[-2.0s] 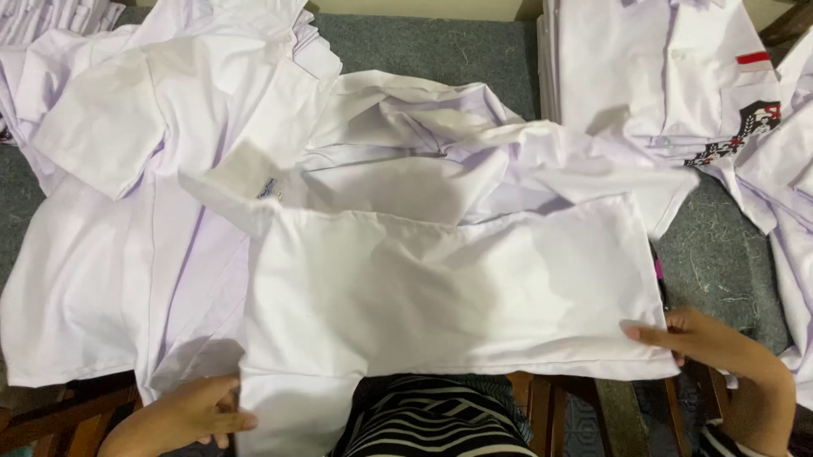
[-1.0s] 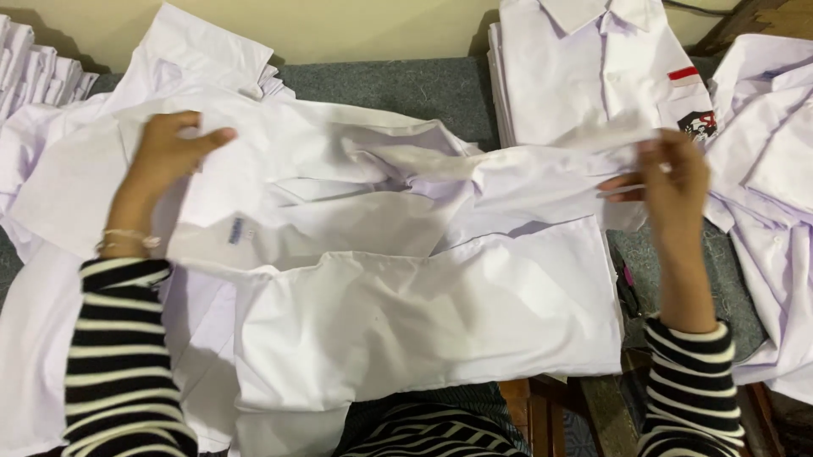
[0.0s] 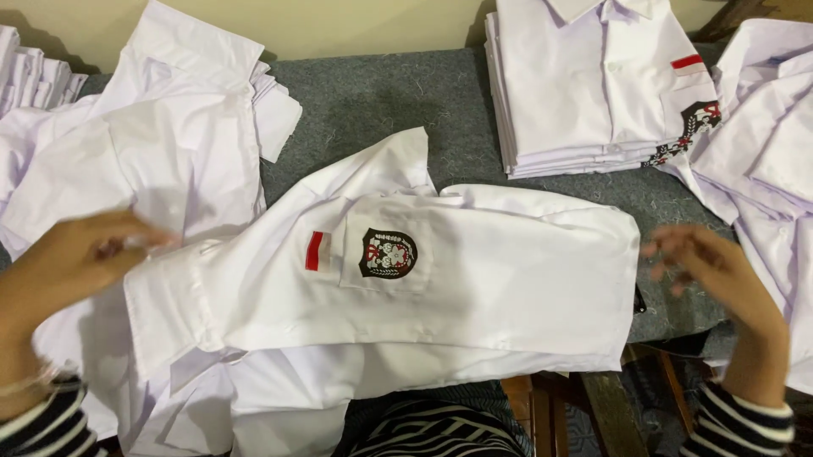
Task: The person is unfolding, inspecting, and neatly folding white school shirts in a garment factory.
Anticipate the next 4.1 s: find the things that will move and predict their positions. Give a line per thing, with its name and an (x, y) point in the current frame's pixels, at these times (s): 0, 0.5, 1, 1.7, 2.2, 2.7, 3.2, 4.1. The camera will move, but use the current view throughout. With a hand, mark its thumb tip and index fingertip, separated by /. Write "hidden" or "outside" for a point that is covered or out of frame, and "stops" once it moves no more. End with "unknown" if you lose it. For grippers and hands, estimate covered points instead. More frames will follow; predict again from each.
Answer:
white school shirt with crest pocket: (413, 286) (422, 275) (435, 255) (438, 185) (439, 188) (444, 197) stops
left hand: (149, 255)/(174, 238) (323, 191)/(278, 204) (228, 108)/(208, 142) (253, 27)/(232, 11) (198, 176)/(223, 176) (221, 264)/(241, 253) (222, 194)/(209, 198) (239, 274)/(177, 279)
right hand: (674, 246)/(653, 238) (640, 198)/(635, 182) (674, 179)/(680, 178) outside (679, 119)/(688, 115) (628, 260)/(647, 242) (627, 276)/(642, 272) (659, 261)/(660, 247)

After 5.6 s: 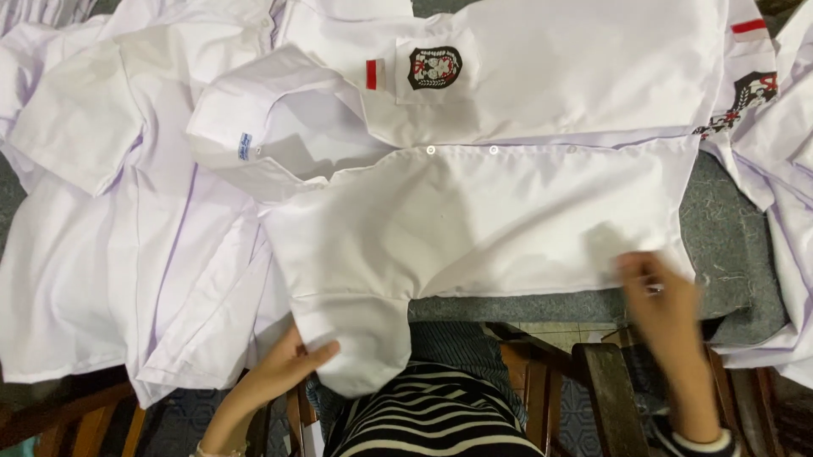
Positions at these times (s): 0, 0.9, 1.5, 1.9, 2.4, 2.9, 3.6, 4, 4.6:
left hand: (336, 348)/(334, 313) (329, 334)/(333, 321) (310, 269)/(309, 257) (299, 249)/(304, 257) (259, 277)/(283, 297) (266, 236)/(270, 234) (260, 224)/(243, 220) (287, 261)/(297, 264) (303, 304)/(314, 293)
right hand: (624, 269)/(616, 263) (434, 295)/(431, 284) (466, 240)/(472, 253) (451, 223)/(444, 210) (376, 416)/(334, 438) (374, 450)/(359, 444) (666, 249)/(688, 253) (713, 234)/(726, 245) (716, 248)/(714, 249)

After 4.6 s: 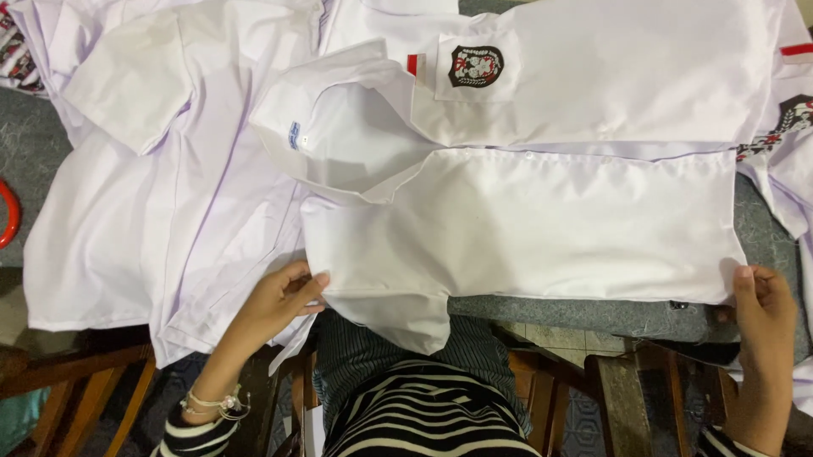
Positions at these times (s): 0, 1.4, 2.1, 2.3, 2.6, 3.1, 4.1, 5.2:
left hand: (326, 279)/(335, 272) (304, 269)/(312, 260) (313, 278)/(289, 299) (304, 263)/(279, 257) (342, 199)/(330, 178) (332, 150)/(341, 150) (376, 190)/(375, 149) (399, 209)/(409, 170)
right hand: (744, 270)/(741, 272) (748, 263)/(726, 282) (722, 286)/(727, 285) (722, 281)/(728, 274) (733, 252)/(736, 265) (726, 259)/(751, 256) (601, 236)/(615, 201) (485, 255)/(480, 219)

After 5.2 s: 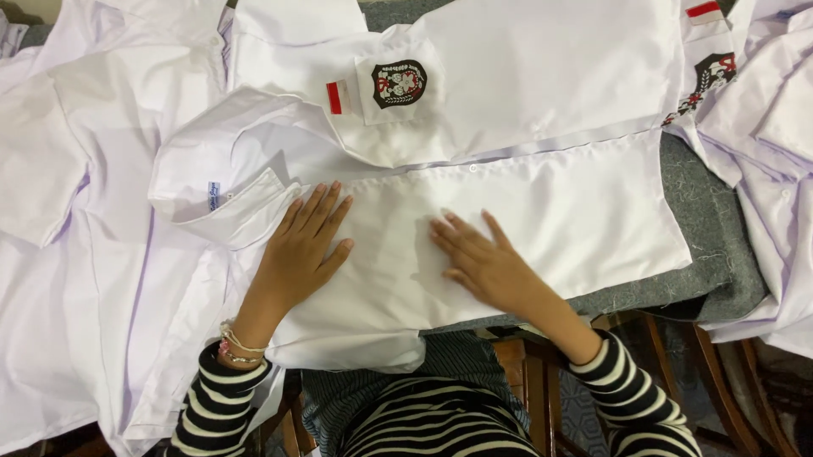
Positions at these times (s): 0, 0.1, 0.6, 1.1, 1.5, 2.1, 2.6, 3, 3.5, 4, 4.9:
right hand: (446, 269)/(434, 233) (440, 273)/(427, 231) (558, 215)/(562, 190) (556, 193)/(565, 195) (497, 218)/(497, 213) (475, 195)/(479, 193) (490, 184)/(493, 183) (497, 221)/(499, 215) (512, 273)/(494, 270) (463, 290)/(455, 242) (484, 263)/(480, 227)

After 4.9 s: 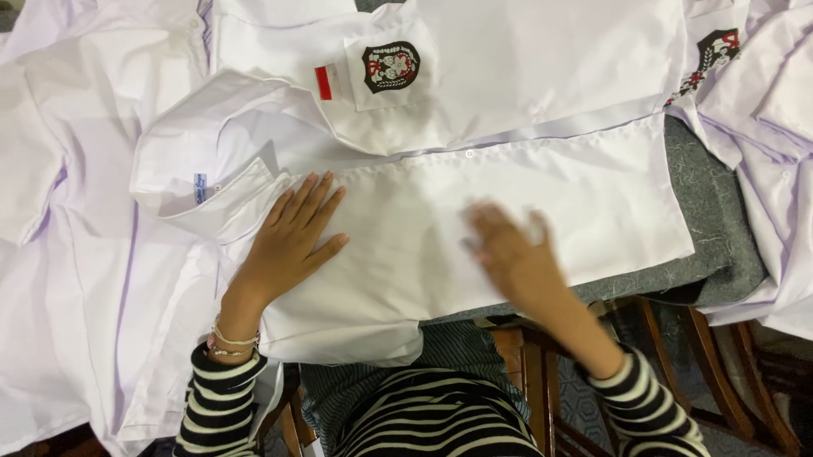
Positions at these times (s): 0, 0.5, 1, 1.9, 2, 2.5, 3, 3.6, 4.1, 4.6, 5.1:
left hand: (345, 238)/(343, 192) (344, 237)/(343, 191) (337, 228)/(344, 191) stops
right hand: (480, 250)/(475, 214) (432, 343)/(408, 289) (353, 306)/(341, 260) (384, 393)/(353, 338) (396, 406)/(370, 374) (394, 399)/(379, 359) (387, 326)/(373, 279) (556, 193)/(554, 157) (627, 159)/(632, 128) (534, 252)/(522, 216) (621, 226)/(623, 193)

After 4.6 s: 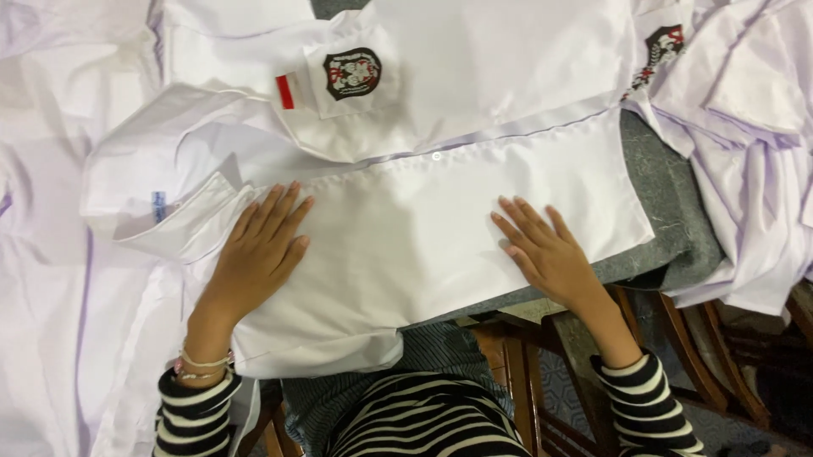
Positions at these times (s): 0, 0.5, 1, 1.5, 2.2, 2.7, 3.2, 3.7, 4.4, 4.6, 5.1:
white school shirt with crest pocket: (400, 160) (400, 160) (395, 162) (390, 165) stops
left hand: (306, 240)/(313, 200) (306, 239)/(313, 202) (274, 289)/(263, 243) (289, 305)/(252, 242) (261, 284)/(251, 242) (258, 285)/(246, 245) (257, 286)/(252, 243) (255, 295)/(266, 278) (256, 274)/(259, 270) (242, 275)/(235, 261) (264, 292)/(253, 252)
right hand: (506, 250)/(492, 215) (587, 219)/(587, 186) (359, 306)/(334, 279) (383, 350)/(362, 326) (350, 393)/(311, 370) (411, 335)/(347, 375) (384, 313)/(365, 298) (367, 266)/(362, 211) (372, 240)/(381, 223) (377, 237)/(373, 209) (305, 332)/(279, 282)

